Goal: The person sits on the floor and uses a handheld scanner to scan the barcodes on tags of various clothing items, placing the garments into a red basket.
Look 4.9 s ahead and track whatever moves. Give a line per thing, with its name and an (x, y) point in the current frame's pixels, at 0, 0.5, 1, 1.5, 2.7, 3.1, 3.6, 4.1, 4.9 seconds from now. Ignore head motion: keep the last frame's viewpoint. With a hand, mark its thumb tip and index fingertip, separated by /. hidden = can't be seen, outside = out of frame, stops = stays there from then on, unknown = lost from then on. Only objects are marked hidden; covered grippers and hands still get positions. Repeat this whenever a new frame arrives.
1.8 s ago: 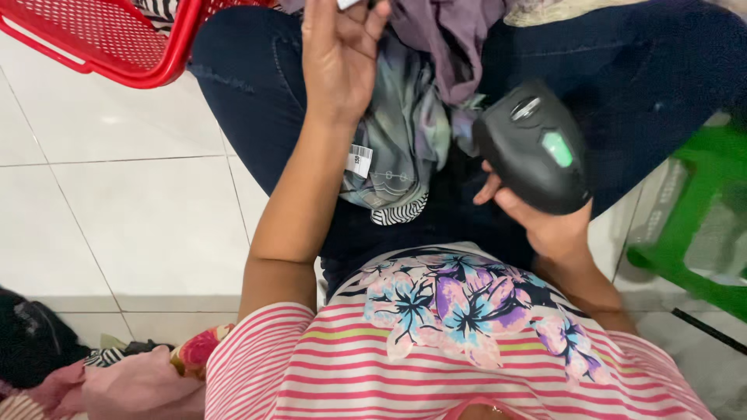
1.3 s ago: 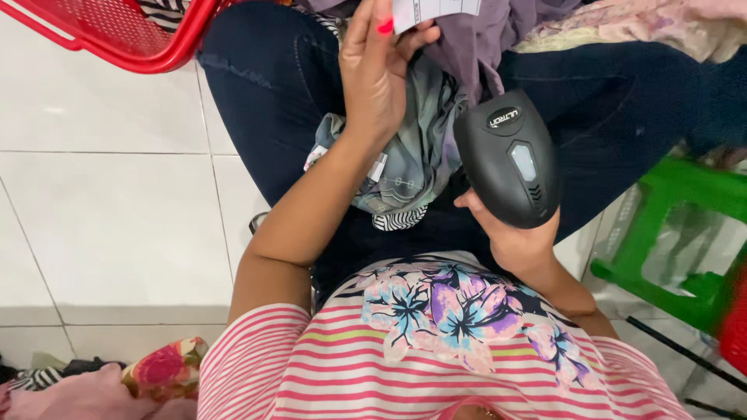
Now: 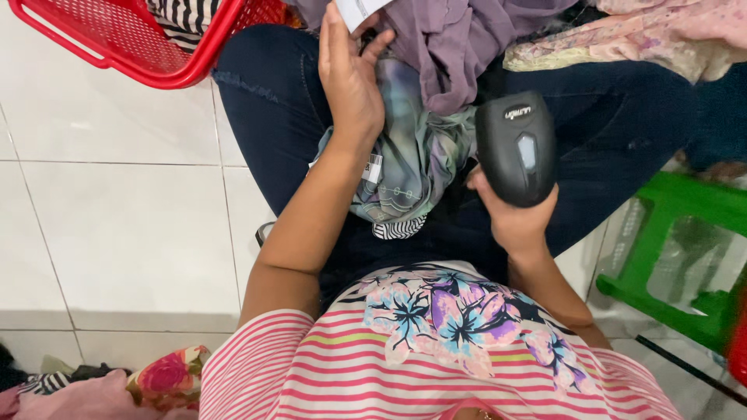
black handheld barcode scanner: (517, 149) (501, 102) (495, 100) stops
purple garment: (449, 41) (451, 44) (352, 21) outside outside outside outside outside outside
gray-green floral garment: (411, 152) (411, 152) (411, 152) (411, 152) (411, 152) (411, 152) (411, 152) (411, 152) (434, 116)
left hand: (337, 27)/(345, 1) (411, 30)/outside outside outside outside outside outside outside/(226, 5) (466, 12)/outside
right hand: (471, 188)/(490, 175) (476, 129)/(489, 126) (474, 131)/(488, 123) (470, 131)/(487, 107) stops

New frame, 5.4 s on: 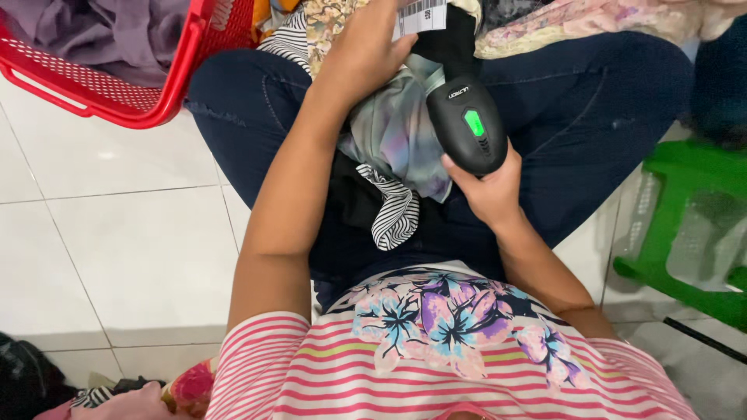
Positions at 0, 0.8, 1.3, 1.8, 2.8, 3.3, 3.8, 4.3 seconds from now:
black handheld barcode scanner: (468, 126) (490, 141) (488, 141) (478, 96) stops
gray-green floral garment: (394, 123) (398, 120) (399, 119) (399, 124) (266, 79) (248, 72) (66, 20) (94, 11)
left hand: (412, 44)/(412, 2) (403, 43)/(415, 2) (402, 41)/outside (425, 105)/(428, 22) (209, 66)/(84, 21) (267, 69)/(250, 39) outside outside
right hand: (447, 164)/(470, 140) (461, 182)/(479, 172) (459, 182)/(474, 177) (456, 133)/(476, 109) (463, 126)/(463, 126) (462, 130)/(463, 130) (460, 129)/(466, 131) (456, 132)/(460, 134)

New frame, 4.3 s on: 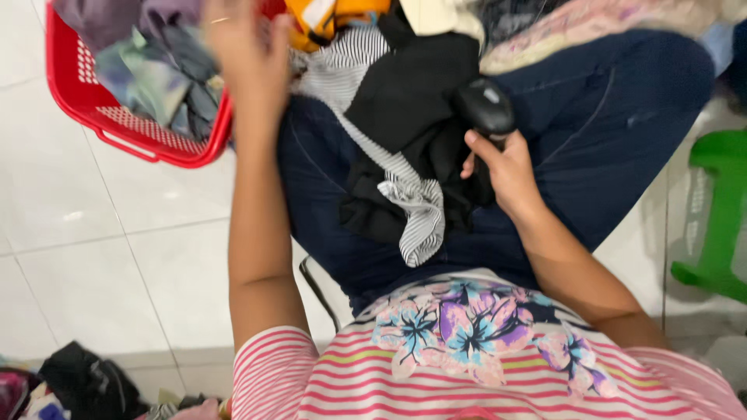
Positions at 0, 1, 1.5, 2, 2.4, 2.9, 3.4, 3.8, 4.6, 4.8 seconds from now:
black handheld barcode scanner: (484, 112) (483, 110) (482, 111) (479, 110) (478, 111) (481, 113) (480, 112) (472, 143) (477, 143) (479, 142)
orange patterned garment: (333, 16) (338, 8) (362, 48) (320, 41) (343, 19) (323, 32) (341, 20) (366, 27) (365, 37) (367, 34)
left hand: (276, 24)/(260, 3) outside (360, 24)/outside (386, 51)/(406, 18) (384, 52)/(395, 32) (367, 18)/(363, 2) (425, 75)/(427, 60) (385, 35)/(396, 10) (363, 19)/outside (361, 20)/outside
right hand: (466, 144)/(471, 146) (467, 140)/(473, 142) (465, 140)/(469, 142) (463, 141)/(469, 142) (463, 140)/(469, 142) (465, 145)/(470, 151) (465, 144)/(470, 140) (459, 172)/(481, 152) stops

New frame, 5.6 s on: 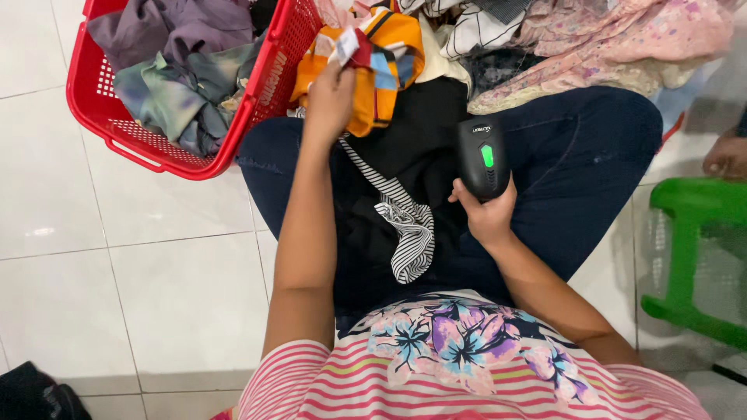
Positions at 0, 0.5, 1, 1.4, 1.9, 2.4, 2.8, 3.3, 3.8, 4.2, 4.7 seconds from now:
black handheld barcode scanner: (483, 156) (486, 151) (480, 149) (478, 148) (471, 148) (470, 148) (473, 148) (476, 147) (481, 146) stops
orange patterned garment: (368, 70) (166, 52) (200, 66) (237, 46) (193, 37) (210, 27) (220, 39) stops
plain pink garment: (341, 10) (341, 10) (341, 10) (341, 10) (341, 10) (341, 10) (369, 22) (406, 3) (419, 35) (425, 48) (424, 43)
left hand: (355, 85)/(355, 87) outside (293, 82)/(263, 34) (198, 44)/(198, 25) (207, 65)/(188, 57) (239, 45)/(227, 22) (381, 55)/(380, 55) outside unknown
right hand: (457, 189)/(475, 180) (459, 183)/(475, 176) (455, 181)/(474, 175) (457, 179)/(475, 174) (452, 181)/(471, 175) (451, 179)/(470, 175) (455, 180)/(472, 175) (455, 180)/(473, 175) (458, 179)/(475, 173) (460, 174)/(474, 168) (458, 173)/(468, 169)

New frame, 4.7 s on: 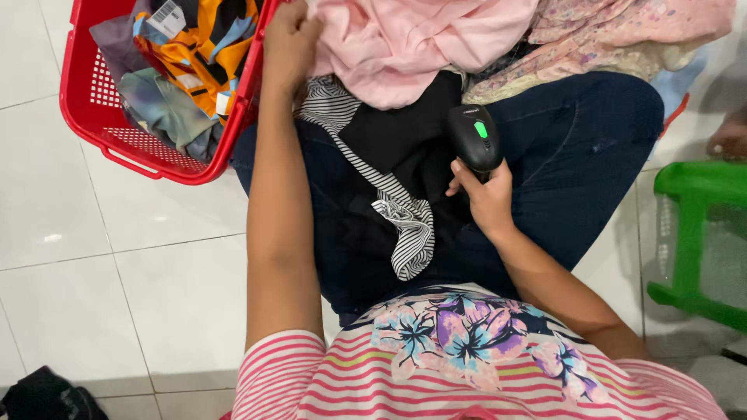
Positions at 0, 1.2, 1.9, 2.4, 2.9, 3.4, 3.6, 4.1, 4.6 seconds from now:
black handheld barcode scanner: (475, 139) (488, 134) (508, 138) (478, 203) (467, 219) (504, 205) (509, 206) (523, 199) (527, 187)
plain pink garment: (409, 47) (412, 120) (422, 140) (410, 159) stops
left hand: (331, 48)/(325, 56) (379, 188)/(368, 176) (426, 75)/(453, 112) (407, 77)/(455, 121) (409, 81)/(457, 124) (410, 88)/(458, 121) (412, 88)/(458, 121) (411, 92)/(459, 121) (413, 97)/(451, 115)
right hand: (455, 172)/(465, 167) (464, 161)/(475, 142) (482, 171)/(487, 168) (472, 242)/(488, 218) (466, 261)/(472, 218) (500, 245)/(490, 233) (507, 243)/(499, 233) (521, 236)/(508, 216) (519, 219)/(508, 202)

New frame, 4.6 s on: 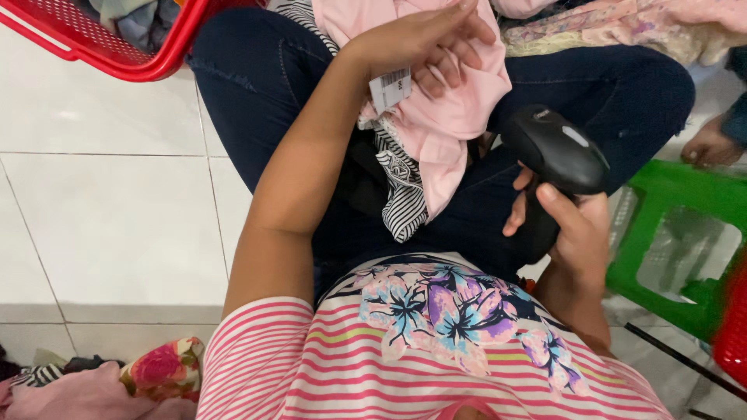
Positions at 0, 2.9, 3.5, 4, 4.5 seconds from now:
black handheld barcode scanner: (556, 159) (519, 99) stops
plain pink garment: (444, 103) outside outside stops
black garment: (364, 177) (364, 177) (420, 29) (378, 57) (345, 79)
left hand: (462, 13)/(486, 53) outside outside unknown
right hand: (542, 194)/(526, 172) (501, 125)/(496, 119) (504, 123)/(496, 124) (497, 122)/(491, 121) (496, 123)/(490, 123)

